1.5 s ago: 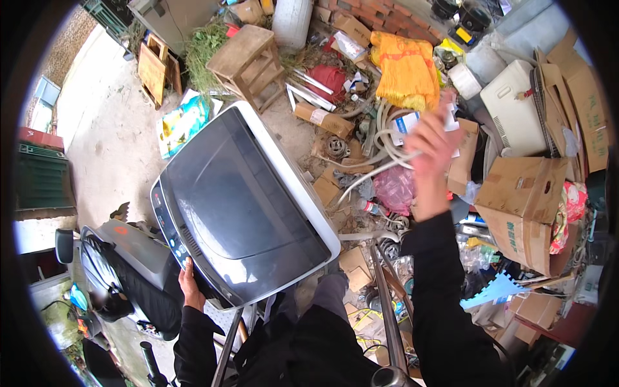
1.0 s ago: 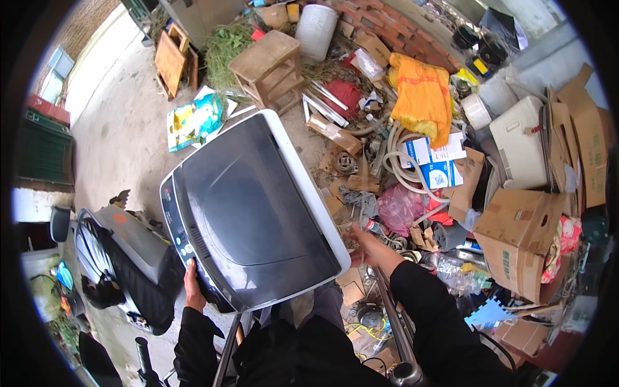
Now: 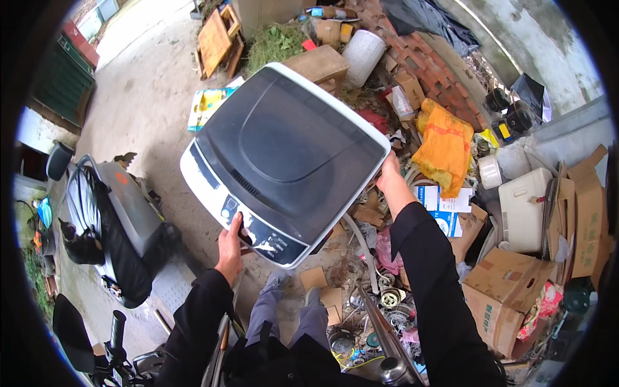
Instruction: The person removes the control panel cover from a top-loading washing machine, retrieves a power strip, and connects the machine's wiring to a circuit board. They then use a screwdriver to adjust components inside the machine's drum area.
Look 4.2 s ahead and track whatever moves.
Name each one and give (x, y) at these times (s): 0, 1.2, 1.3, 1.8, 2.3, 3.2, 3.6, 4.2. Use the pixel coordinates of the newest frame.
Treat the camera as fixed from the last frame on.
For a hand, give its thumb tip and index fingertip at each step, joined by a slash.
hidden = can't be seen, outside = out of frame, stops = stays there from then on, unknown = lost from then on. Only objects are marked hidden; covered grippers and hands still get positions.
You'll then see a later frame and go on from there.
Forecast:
top-loading washing machine with dark lid: (285, 163) (300, 173) stops
gray power plug with cord: hidden (399, 322) (382, 336) (350, 294) hidden hidden hidden hidden
left hand: (235, 215)/(240, 233) (360, 295)/(357, 283) (417, 301)/(414, 284) (345, 299)/(339, 302) (258, 284)/(274, 284) (348, 343)/(366, 337) (364, 361)/(376, 351) outside/(434, 382)
right hand: (385, 148)/(371, 150) (396, 324)/(383, 327) (365, 339)/(361, 339) (371, 339)/(380, 326) (364, 332)/(379, 330) outside outside outside

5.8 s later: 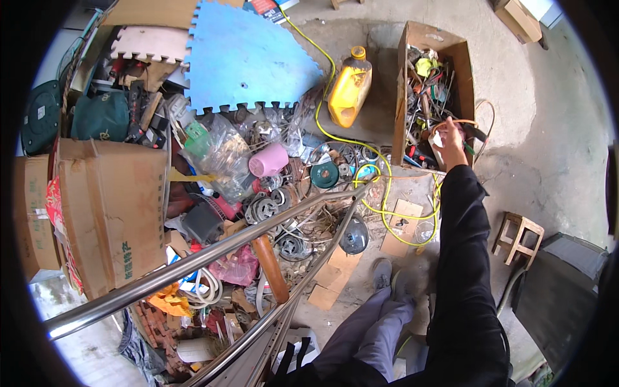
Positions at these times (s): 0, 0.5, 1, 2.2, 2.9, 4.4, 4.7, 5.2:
right hand: (448, 116)/(441, 122) (461, 116)/(455, 121) (284, 294)/(281, 243) (443, 264)/(439, 248) (390, 324)/(386, 319) outside outside outside

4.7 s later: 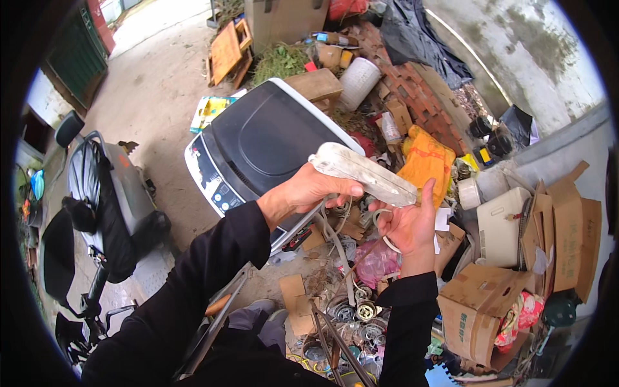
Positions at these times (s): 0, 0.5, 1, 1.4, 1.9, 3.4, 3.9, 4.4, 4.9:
white power strip with orange cord: (364, 174) (367, 176) (370, 204) (376, 207) (370, 206) (372, 210) (380, 208) (391, 84) (269, 101)
gray power plug with cord: (334, 200) (327, 170) (339, 200) (346, 201) (338, 199) (338, 195) (353, 192) (354, 78) (247, 114)
left hand: (362, 183)/(366, 170) (327, 174)/(322, 153) (345, 204)/(345, 196) (350, 203)/(338, 185) (340, 200)/(344, 185) (346, 195)/(353, 193) (370, 197)/(373, 185) (363, 87)/(367, 87) (241, 108)/(247, 111)
right hand: (434, 179)/(387, 179) (392, 200)/(403, 171) (396, 228)/(405, 201) (404, 235)/(416, 206) (395, 239)/(410, 209) (394, 252)/(414, 219) (410, 250)/(425, 212) (467, 240)/(457, 221) (430, 202)/(422, 198)

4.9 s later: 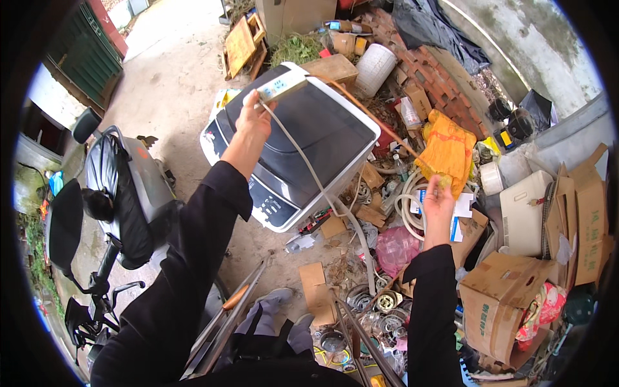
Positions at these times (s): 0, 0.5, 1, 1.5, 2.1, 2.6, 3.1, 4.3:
white power strip with orange cord: (280, 85) (284, 109) (290, 118) stops
gray power plug with cord: (259, 98) (261, 112) (266, 113) stops
circuit board with colored wires: (314, 223) (314, 223) (310, 225) (306, 243) (298, 258) (287, 272) (280, 273) (282, 263)
gray plastic panel cover: (300, 243) (300, 243) (300, 243) (300, 243) (300, 243) (300, 243) hidden (349, 257)
left hand: (252, 91)/(259, 94) (264, 108)/(261, 132) (268, 109)/(268, 130) (256, 116)/(255, 133) (295, 272)/(294, 257) (291, 265)/(300, 270) (287, 255)/(299, 271) (287, 243)/(302, 264)
right hand: (449, 183)/(441, 178) (389, 187)/(389, 187) (308, 234)/(314, 221) (314, 229)/(319, 236) (311, 228)/(311, 237) (310, 226)/(310, 235) (319, 246)/(329, 254) (333, 268)/(342, 260)

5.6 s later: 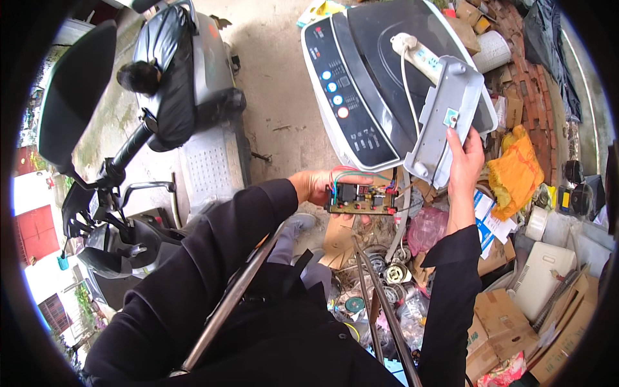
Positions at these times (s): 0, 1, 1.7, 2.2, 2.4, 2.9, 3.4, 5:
gray plastic panel cover: (445, 121) (429, 114) (408, 103) stops
left hand: (374, 175)/(380, 203) (371, 175)/(376, 203) (368, 175)/(379, 197) (373, 174)/(384, 184) (373, 174)/(386, 185) (373, 170)/(382, 189) (374, 175)/(383, 194) (380, 174)/(390, 190)
right hand: (451, 131)/(460, 119) (439, 120)/(440, 111) (417, 109)/(433, 96) (443, 149)/(448, 140) (442, 176)/(442, 166) (395, 214)/(392, 211) (392, 208)/(387, 212) (384, 205)/(387, 205)

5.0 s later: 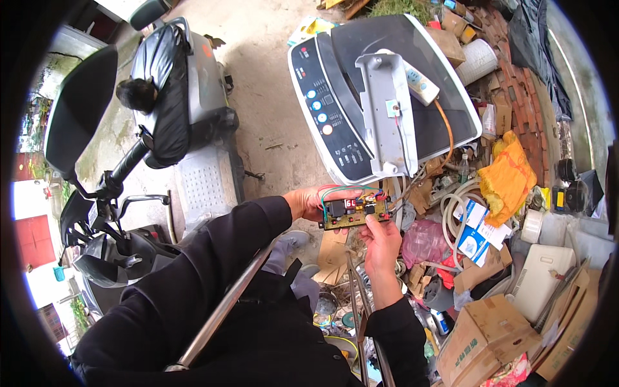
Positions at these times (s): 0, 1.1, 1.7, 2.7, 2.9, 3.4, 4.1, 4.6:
circuit board with colored wires: (355, 210) (348, 210) (351, 209) (357, 215) (358, 211) (355, 209) (350, 200) (348, 182)
left hand: (363, 187)/(375, 202) (356, 187)/(367, 204) (358, 189)/(373, 205) (363, 190)/(375, 207) (366, 187)/(380, 203) (367, 186)/(379, 199) (343, 160)/(351, 187) (313, 164)/(331, 165)
right hand: (370, 217)/(373, 217) (352, 290)/(357, 295) (351, 269)/(362, 267) (385, 216)/(380, 224) (385, 214)/(381, 222) (375, 224)/(379, 214) (368, 218)/(371, 204) (358, 210)/(365, 197)

